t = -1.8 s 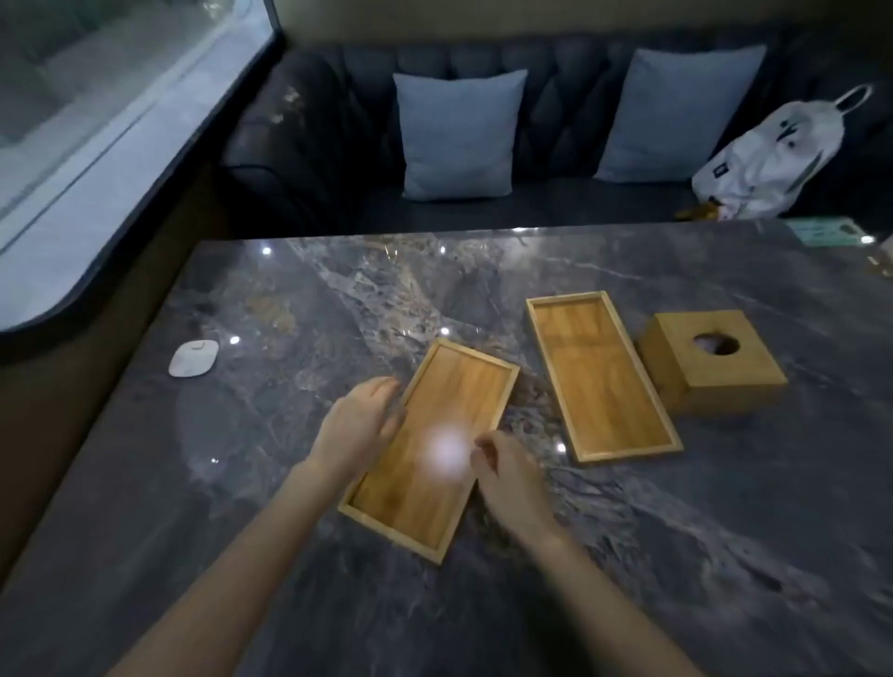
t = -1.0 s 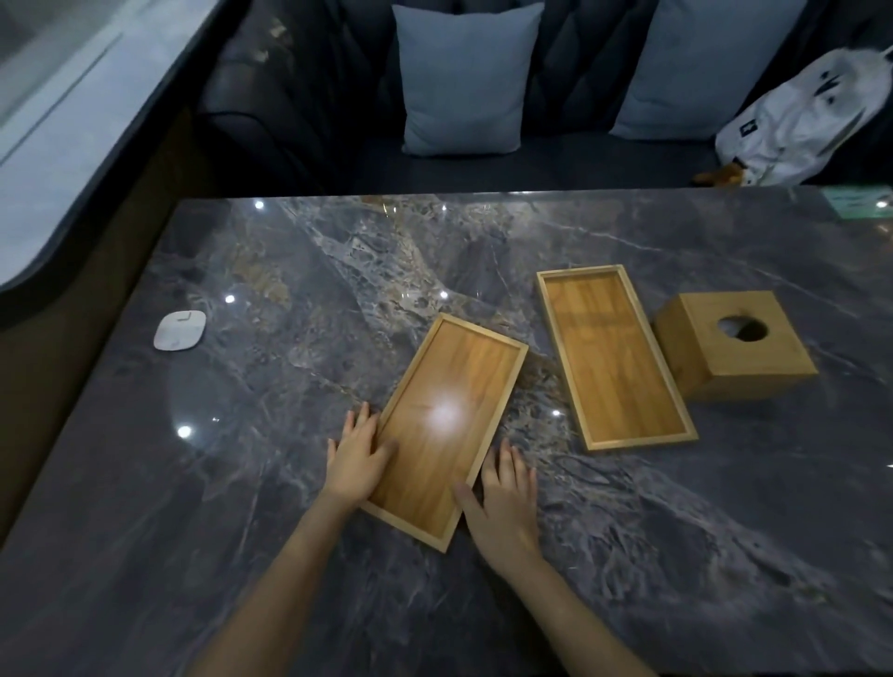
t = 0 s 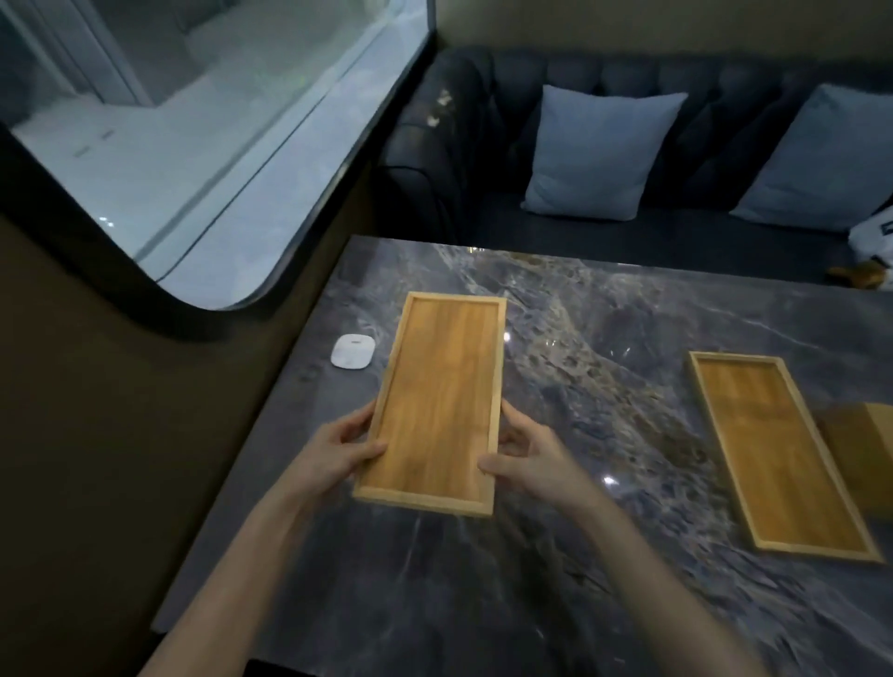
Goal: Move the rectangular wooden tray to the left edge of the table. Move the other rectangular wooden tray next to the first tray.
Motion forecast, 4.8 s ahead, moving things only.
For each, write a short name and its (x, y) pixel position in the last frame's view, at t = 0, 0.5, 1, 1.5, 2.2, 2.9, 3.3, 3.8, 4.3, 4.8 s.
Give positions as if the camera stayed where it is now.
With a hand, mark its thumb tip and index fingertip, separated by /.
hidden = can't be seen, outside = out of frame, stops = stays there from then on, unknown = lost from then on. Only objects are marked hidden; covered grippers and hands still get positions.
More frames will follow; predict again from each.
rectangular wooden tray: (440, 398) (311, 403) stops
left hand: (387, 447)/(384, 401) (263, 442)/(265, 410) (255, 438)/(258, 415) (247, 443)/(251, 417) (249, 446)/(251, 406) (250, 451)/(251, 409) (248, 453)/(250, 412) (318, 419)/(318, 421) (568, 420)/(556, 430) (761, 511)/(716, 461)
right hand: (476, 461)/(481, 397) (337, 448)/(350, 398) (324, 452)/(341, 409) (335, 444)/(349, 415) (334, 436)/(342, 412) (334, 443)/(348, 422) (332, 444)/(353, 410) (377, 446)/(378, 452) (641, 458)/(637, 475) (865, 541)/(882, 535)

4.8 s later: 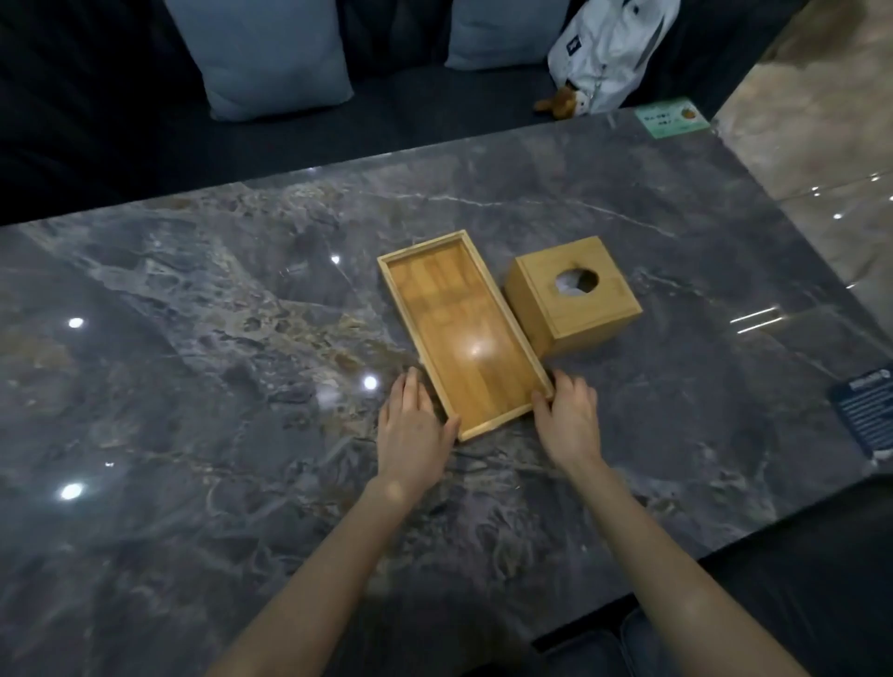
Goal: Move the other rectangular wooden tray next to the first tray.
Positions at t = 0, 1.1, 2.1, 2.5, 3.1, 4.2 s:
rectangular wooden tray: (465, 332) (415, 327) (89, 461) (62, 484) (69, 485) (56, 498)
left hand: (456, 408)/(417, 373) (372, 401)/(383, 377) outside outside outside outside
right hand: (541, 390)/(558, 373) (484, 381)/(467, 369) (142, 559)/(131, 519) (108, 578)/(86, 550) (96, 569)/(108, 556) (76, 595)/(88, 588)

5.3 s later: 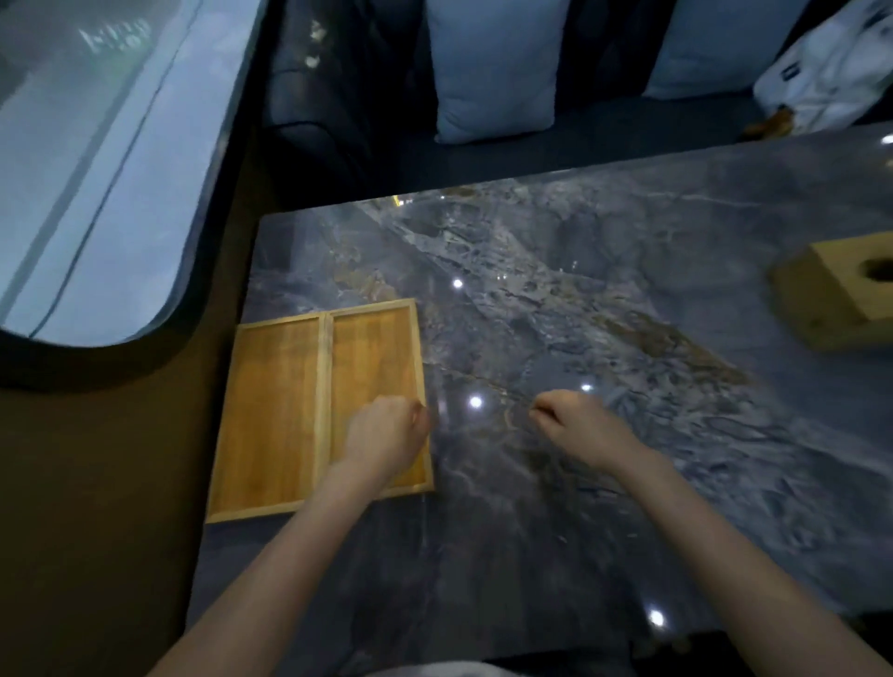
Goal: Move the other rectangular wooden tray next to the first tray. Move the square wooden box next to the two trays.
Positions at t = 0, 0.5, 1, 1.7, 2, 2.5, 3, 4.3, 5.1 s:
square wooden tissue box: (844, 289) (844, 289) (805, 305) (812, 280) (764, 244) (566, 278) (311, 457) (214, 608) (191, 598)
left hand: (426, 402)/(418, 421) (738, 336)/(708, 312) (887, 326)/(829, 285) (886, 287)/(855, 264) (833, 265)/(824, 228) (613, 333)/(584, 280) (287, 557)/(256, 506) outside/(182, 676) (223, 646)/(224, 650)
right hand: (533, 407)/(538, 420) outside/(882, 331) outside outside outside/(889, 233) (677, 270)/(644, 264) (371, 460)/(344, 448) (266, 581)/(238, 572) (228, 527)/(227, 518)

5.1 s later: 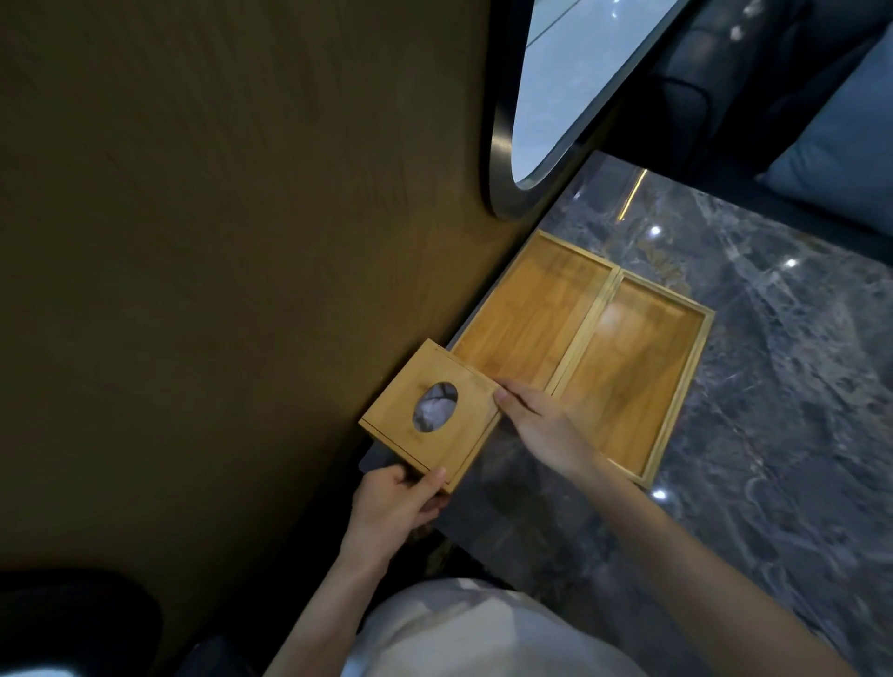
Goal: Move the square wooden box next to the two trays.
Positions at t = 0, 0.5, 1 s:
left hand: (442, 468)/(444, 471) (443, 461)/(438, 478) (448, 426)/(418, 452)
right hand: (496, 385)/(482, 376) (492, 378)/(477, 373) (507, 357)/(500, 340)

